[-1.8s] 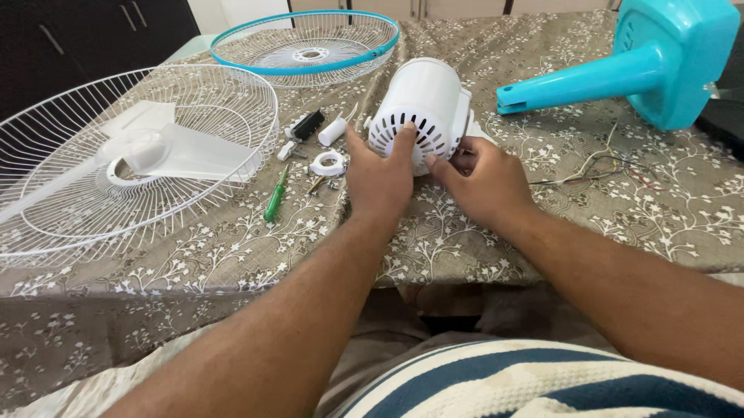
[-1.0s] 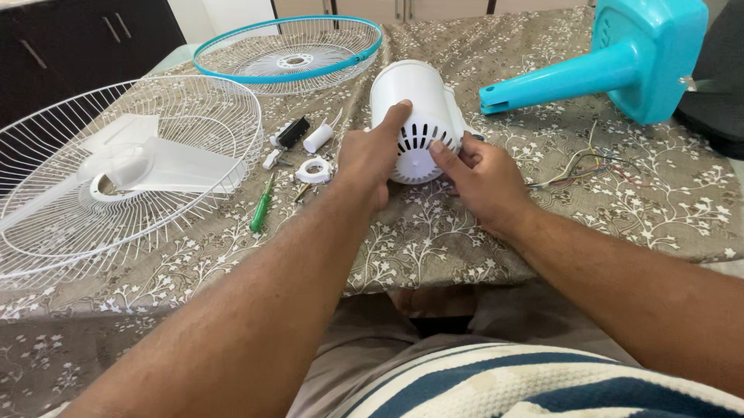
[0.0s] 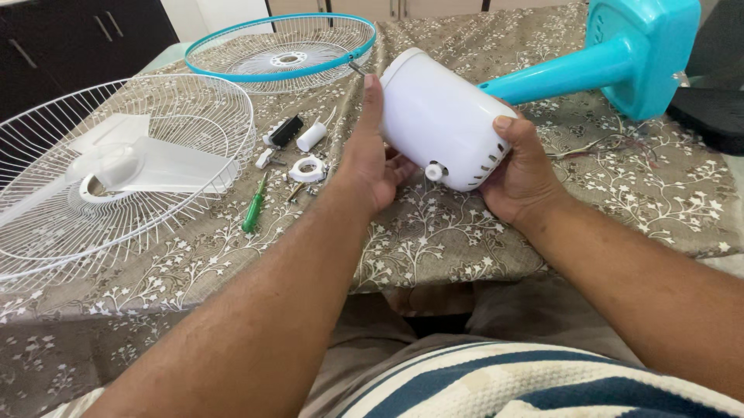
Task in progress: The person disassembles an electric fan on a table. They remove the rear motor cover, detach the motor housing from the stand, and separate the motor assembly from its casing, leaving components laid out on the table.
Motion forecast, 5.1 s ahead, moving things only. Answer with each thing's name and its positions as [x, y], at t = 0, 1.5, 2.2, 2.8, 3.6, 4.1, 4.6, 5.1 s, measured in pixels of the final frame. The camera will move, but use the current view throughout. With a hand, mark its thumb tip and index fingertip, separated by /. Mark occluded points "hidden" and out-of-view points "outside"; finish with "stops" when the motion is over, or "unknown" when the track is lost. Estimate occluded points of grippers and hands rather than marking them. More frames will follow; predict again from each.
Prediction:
white fan motor housing: [444, 120] [458, 123] [383, 105] [434, 94] [434, 112] [428, 115] [416, 115] [416, 115]
green screwdriver: [255, 207] [255, 207] [255, 207] [255, 207] [255, 207] [255, 207] [259, 187] [275, 184]
left hand: [367, 80]/[395, 115] [452, 174]/[376, 121] [406, 141]/[305, 119] [439, 182]/[363, 102] [444, 192]/[379, 135] [402, 190]/[381, 167] [267, 226]/[277, 202] [269, 198]/[278, 179]
right hand: [497, 117]/[465, 98] [536, 97]/[509, 97] [417, 118]/[436, 115] [467, 106]/[459, 89] [472, 112]/[473, 88] [506, 95]/[484, 103] [492, 99]/[476, 111] [504, 95]/[481, 110]

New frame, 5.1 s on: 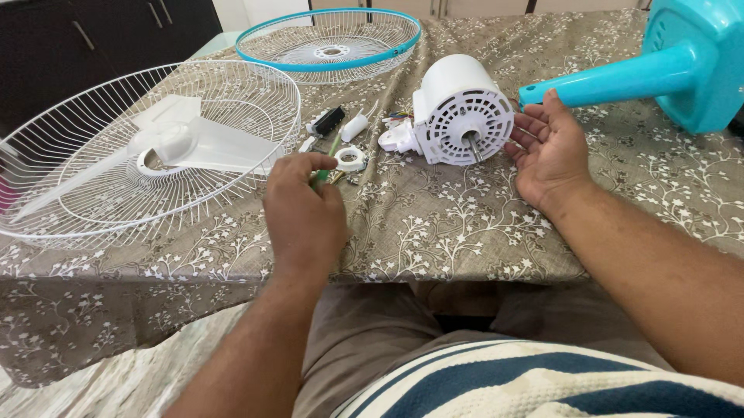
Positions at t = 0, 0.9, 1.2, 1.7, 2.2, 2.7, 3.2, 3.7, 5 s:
green screwdriver: [327, 166] [460, 162] [469, 164] [466, 151] [479, 157] [467, 164] [471, 161] [468, 158] [473, 161]
left hand: [320, 179]/[329, 162] [468, 157]/[463, 146] [479, 163]/[464, 141] [472, 156]/[468, 143] [482, 127]/[473, 148] [469, 123]/[470, 146] [478, 139]/[466, 143] [475, 136]/[464, 138] [477, 128]/[466, 161]
right hand: [556, 95]/[529, 109] [525, 107]/[515, 129] [510, 124]/[511, 145] [471, 174]/[471, 193] [483, 173]/[486, 193] [470, 186]/[467, 196] [474, 182]/[474, 195] [474, 181]/[471, 192] [491, 165]/[476, 176]

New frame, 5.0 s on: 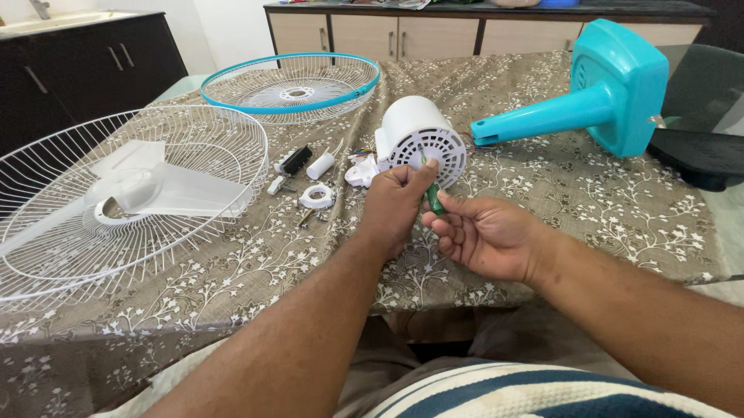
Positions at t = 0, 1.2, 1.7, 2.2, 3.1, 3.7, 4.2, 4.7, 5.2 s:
green screwdriver: [431, 192] [447, 181] [441, 160] [453, 161] [450, 166] [448, 162] [449, 166] [448, 155] [459, 160]
left hand: [432, 161]/[425, 191] [434, 166]/[429, 191] [440, 174]/[449, 202] [456, 186]/[454, 216] [436, 168]/[451, 174] [444, 171]/[455, 182] [443, 170]/[453, 177] [447, 171]/[456, 178] [449, 171]/[456, 179]
right hand: [448, 194]/[435, 205] [447, 187]/[456, 192] [450, 161]/[450, 166] [450, 166]/[463, 165] [460, 160]/[454, 186] [456, 166]/[450, 186] [457, 163]/[461, 188] [458, 159]/[473, 178] [449, 165]/[473, 159]

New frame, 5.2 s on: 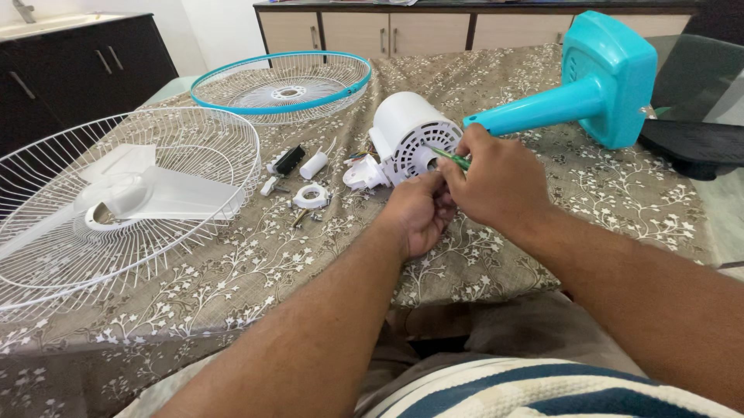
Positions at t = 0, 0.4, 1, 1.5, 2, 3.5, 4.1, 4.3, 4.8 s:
green screwdriver: [453, 158] [454, 149] [447, 147] [460, 146] [456, 152] [451, 153] [455, 159] [459, 159] [457, 178]
right hand: [443, 163]/[467, 156] [447, 153]/[458, 152] [449, 146]/[467, 135] [445, 147]/[463, 136] [444, 154]/[466, 133] [458, 139]/[473, 125] [452, 166]/[463, 140] [453, 165]/[470, 159] [452, 157]/[460, 168]

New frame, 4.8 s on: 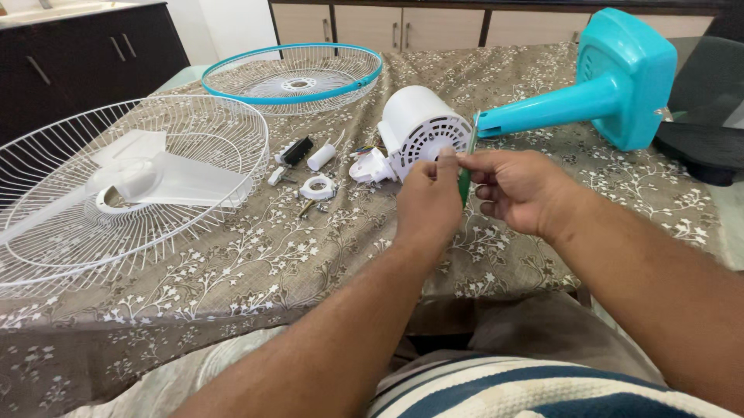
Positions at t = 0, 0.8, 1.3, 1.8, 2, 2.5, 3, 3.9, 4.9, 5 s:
green screwdriver: [466, 174] [432, 179] [430, 174] [429, 173] [430, 168] [434, 156] [450, 169] [445, 180] stops
left hand: [449, 153]/[447, 178] [443, 197]/[434, 204] [442, 192]/[422, 194] [441, 192]/[419, 202] [443, 187]/[420, 193] [442, 168]/[440, 191] [457, 151]/[459, 168] [448, 167]/[458, 177] [446, 160]/[446, 175] [443, 161]/[445, 177]
right hand: [461, 153]/[470, 164] [448, 145]/[427, 171] [444, 143]/[423, 167] [441, 146]/[422, 168] [441, 146]/[424, 163] [442, 145]/[427, 166] [441, 147]/[438, 169] [441, 144]/[432, 168] stops

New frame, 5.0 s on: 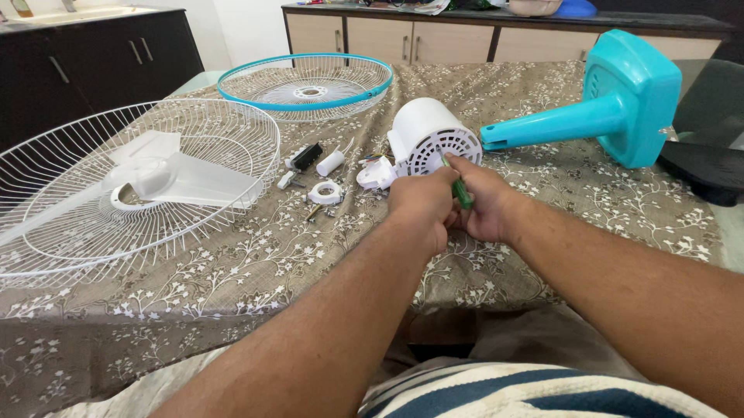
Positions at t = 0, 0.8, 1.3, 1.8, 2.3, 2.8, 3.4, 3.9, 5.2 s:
green screwdriver: [457, 186] [460, 183] [465, 178] [467, 171] [471, 177] [469, 173] [465, 184] [470, 182] [461, 180]
left hand: [451, 170]/[452, 186] [449, 172]/[455, 180] [452, 155]/[457, 172] [451, 155]/[455, 165] [455, 151]/[460, 168] [453, 161]/[461, 166] [452, 159]/[458, 169] [462, 162]/[458, 176] [446, 164]/[460, 172]
right hand: [449, 155]/[439, 177] [476, 175]/[451, 200] [468, 164]/[468, 178] [475, 156]/[460, 179] [468, 168]/[465, 178] [485, 160]/[469, 173] [469, 170]/[462, 184] [460, 179]/[470, 178] [475, 170]/[456, 179]

